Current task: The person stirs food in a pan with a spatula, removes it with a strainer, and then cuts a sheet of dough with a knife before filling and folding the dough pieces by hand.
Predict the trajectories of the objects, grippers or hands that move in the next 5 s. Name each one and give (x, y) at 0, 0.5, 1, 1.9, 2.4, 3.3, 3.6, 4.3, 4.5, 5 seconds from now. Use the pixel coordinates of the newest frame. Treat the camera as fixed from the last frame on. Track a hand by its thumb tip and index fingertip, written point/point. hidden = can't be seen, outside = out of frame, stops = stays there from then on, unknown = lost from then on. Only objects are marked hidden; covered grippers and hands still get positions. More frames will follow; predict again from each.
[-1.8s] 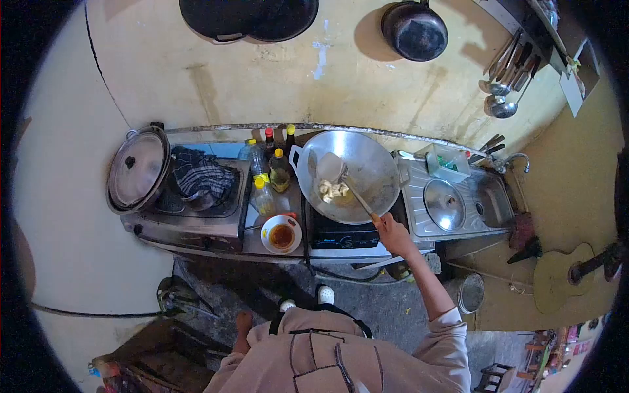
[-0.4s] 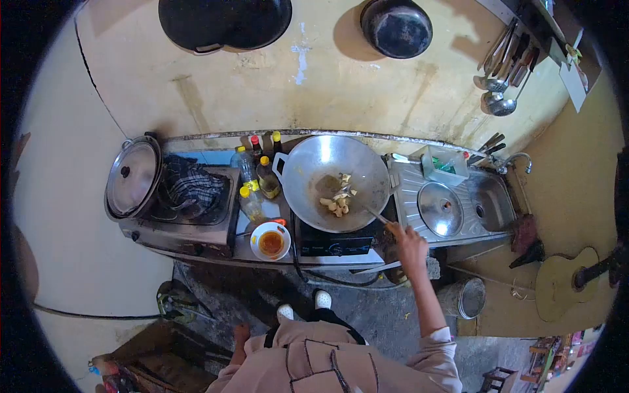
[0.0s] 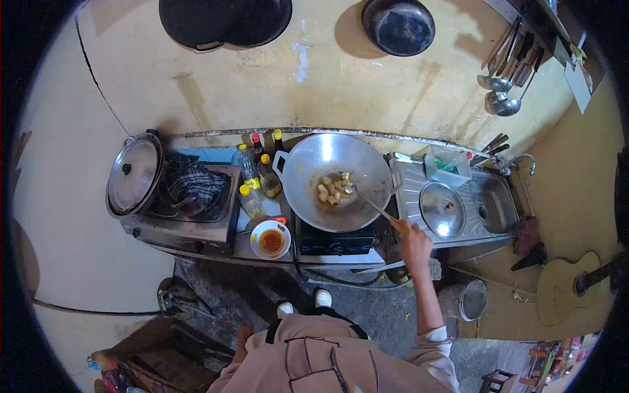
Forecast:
metal spatula with wooden handle: (371, 203) (364, 204) (349, 203) (366, 189) (354, 206) (358, 213) stops
batch of fried food pieces: (334, 190) (329, 185) (323, 197) (337, 184) (338, 194) stops
left hand: (250, 325)/(248, 325) (253, 323)/(250, 322) (251, 322)/(249, 322) (249, 323)/(249, 326) (242, 324)/(241, 325) (227, 373)/(225, 372) (222, 383)/(222, 383) outside outside outside
right hand: (408, 236)/(404, 223) (376, 230)/(378, 230) (373, 239)/(376, 238) (384, 226)/(388, 216) (373, 250)/(380, 236) (340, 385)/(342, 383) outside outside outside outside

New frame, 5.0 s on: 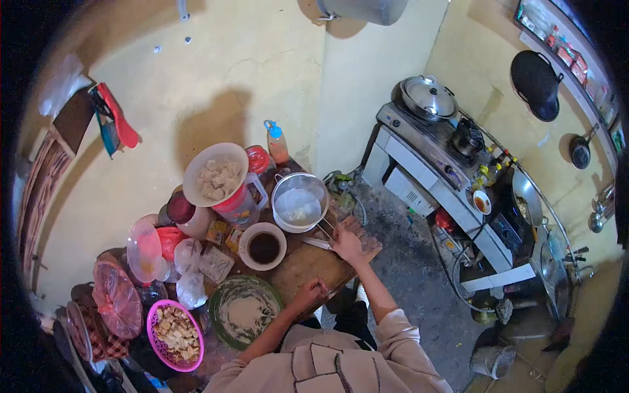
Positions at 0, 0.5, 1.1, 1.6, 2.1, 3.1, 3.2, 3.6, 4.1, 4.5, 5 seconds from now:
metal spatula with wooden handle: (529, 220) (529, 220) (529, 220) (529, 220) (540, 213) (540, 220) (536, 219) (533, 208) (545, 206) (541, 217) (531, 208)
round wire mesh strainer: (301, 200) (407, 201) (488, 220) (518, 177) (524, 175) (530, 174) (529, 177) (529, 178) (535, 191) (533, 185) (533, 171)
batch of fried food pieces: (521, 207) (521, 207) (521, 207) (521, 207) (521, 207) (521, 207) (522, 205) (521, 193) (529, 200) (522, 197) (521, 180)
left hand: (322, 288)/(325, 290) (387, 268)/(386, 265) (484, 255)/(484, 251) (512, 190)/(512, 194) (516, 185)/(514, 184) (522, 181)/(521, 179) (520, 181)/(519, 179) (521, 180)/(520, 177) (527, 194)/(526, 194) (526, 189)/(524, 189) (526, 178)/(524, 177)
right hand: (331, 240)/(338, 235) (399, 250)/(406, 253) (472, 255)/(479, 253) (533, 227)/(540, 226) (542, 226)/(544, 227) (542, 231)/(543, 233) (540, 229)/(540, 232) (543, 214)/(539, 218) (551, 217)/(550, 221) (544, 226)/(543, 231) (540, 214)/(537, 217)

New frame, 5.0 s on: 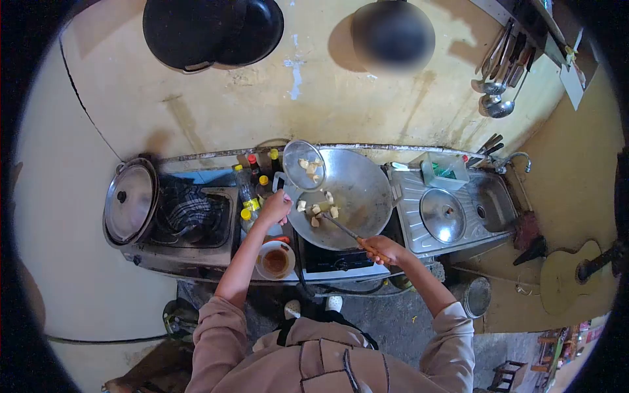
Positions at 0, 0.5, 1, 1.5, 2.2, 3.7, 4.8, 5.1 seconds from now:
metal spatula with wooden handle: (344, 229) (371, 196) (381, 196) (341, 234) (374, 228) (347, 234) (385, 185) (370, 205)
round wire mesh strainer: (304, 165) (325, 182) (315, 173) (310, 171) (311, 176) (308, 170) (312, 175) (311, 176)
batch of fried food pieces: (310, 169) (334, 191) (325, 177) (320, 175) (315, 181) (311, 172) (314, 176) (314, 176)
left hand: (292, 202)/(288, 201) (311, 211)/(307, 213) (303, 207)/(300, 206) (296, 207)/(294, 206) (301, 210)/(297, 209) (297, 208)/(293, 205) (306, 212)/(302, 211) (302, 212)/(300, 212)
right hand: (365, 240)/(362, 248) (392, 220)/(398, 227) (393, 219)/(398, 219) (366, 247)/(364, 254) (404, 244)/(402, 251) (375, 244)/(372, 253) (407, 219)/(409, 215) (392, 237)/(396, 227)

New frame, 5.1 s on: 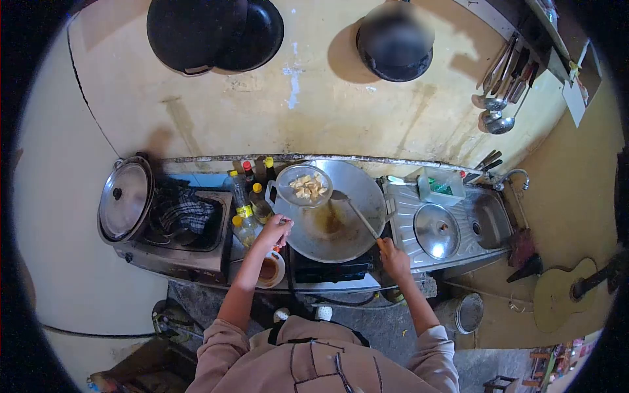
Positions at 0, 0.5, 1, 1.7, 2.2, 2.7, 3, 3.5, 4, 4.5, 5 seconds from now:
metal spatula with wooden handle: (362, 218) (358, 228) (361, 234) (368, 242) stops
round wire mesh strainer: (304, 187) (317, 195) (320, 206) (336, 200) (326, 212) (328, 201) (327, 211) (330, 197) (325, 210) stops
batch of fried food pieces: (308, 187) (325, 193) (325, 207) (337, 199) (326, 209) (329, 198) (327, 207) (329, 197) (331, 205) (325, 208) (325, 208)
left hand: (292, 223)/(290, 223) (302, 242)/(301, 246) (307, 250)/(304, 253) (305, 290)/(314, 295) (225, 296)/(225, 290) (229, 291)/(227, 284) (227, 292)/(225, 285) (231, 297)/(233, 292) (232, 331)/(229, 330) (228, 333)/(225, 327) (215, 332)/(213, 328)
right hand: (382, 252)/(387, 242) (380, 262)/(386, 255) (379, 264)/(386, 255) (337, 246)/(336, 246) (333, 251)/(330, 253) (334, 247)/(330, 251) (331, 250)/(327, 253) (328, 247)/(324, 250) (327, 250)/(323, 251) (329, 247)/(326, 249) (327, 244)/(325, 247)

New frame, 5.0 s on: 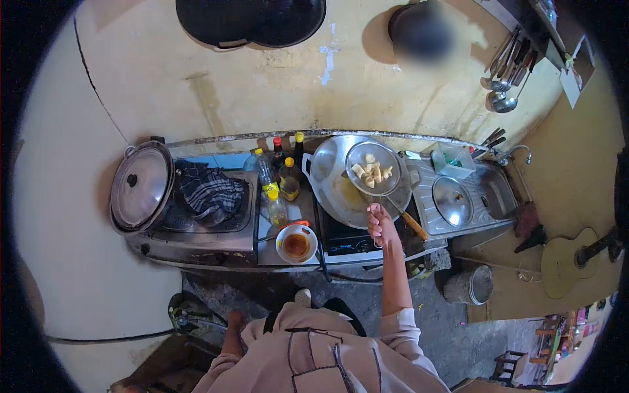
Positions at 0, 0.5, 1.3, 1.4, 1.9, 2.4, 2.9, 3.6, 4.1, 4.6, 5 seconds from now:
round wire mesh strainer: (374, 169) (381, 210) (147, 389) outside outside outside stops
batch of fried food pieces: (371, 172) (380, 214) (150, 390) outside outside stops
left hand: (244, 318)/(241, 314) (257, 344)/(260, 343) outside outside outside outside unknown
right hand: (375, 206)/(372, 209) (384, 240)/(382, 242) outside outside outside outside unknown

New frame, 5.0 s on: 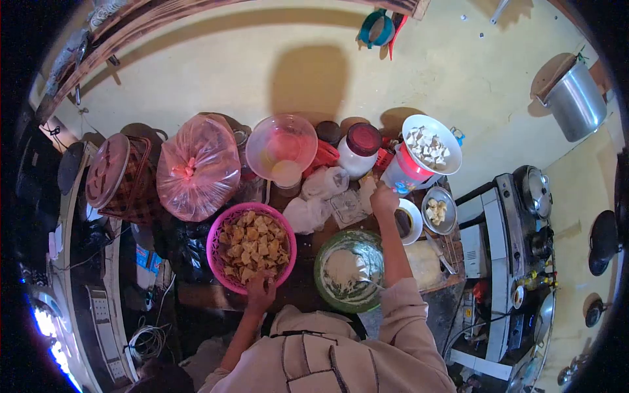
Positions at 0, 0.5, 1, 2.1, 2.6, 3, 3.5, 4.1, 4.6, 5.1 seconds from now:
square dough sheet: (368, 194) (435, 246) (414, 265) stops
kitchen knife with pale handle: (439, 253) (439, 254) (439, 254) (412, 273) (417, 273) (417, 272) (416, 271) (412, 273) (415, 282) (420, 282)
left hand: (270, 280)/(269, 274) (362, 285)/(368, 281) (426, 320)/(428, 312) (411, 298)/(414, 278) (416, 294)/(424, 281) (420, 293)/(427, 280) (420, 292)/(426, 279) (407, 296)/(414, 278) (407, 298)/(412, 278) (415, 288)/(414, 271)
right hand: (376, 193)/(379, 191) (445, 249)/(446, 250) (441, 272)/(444, 268) (419, 284)/(416, 285) (422, 284)/(419, 285) (423, 285)/(420, 285) (419, 284)/(422, 275) (415, 285)/(414, 285) (420, 297)/(416, 299) (426, 295)/(424, 297)

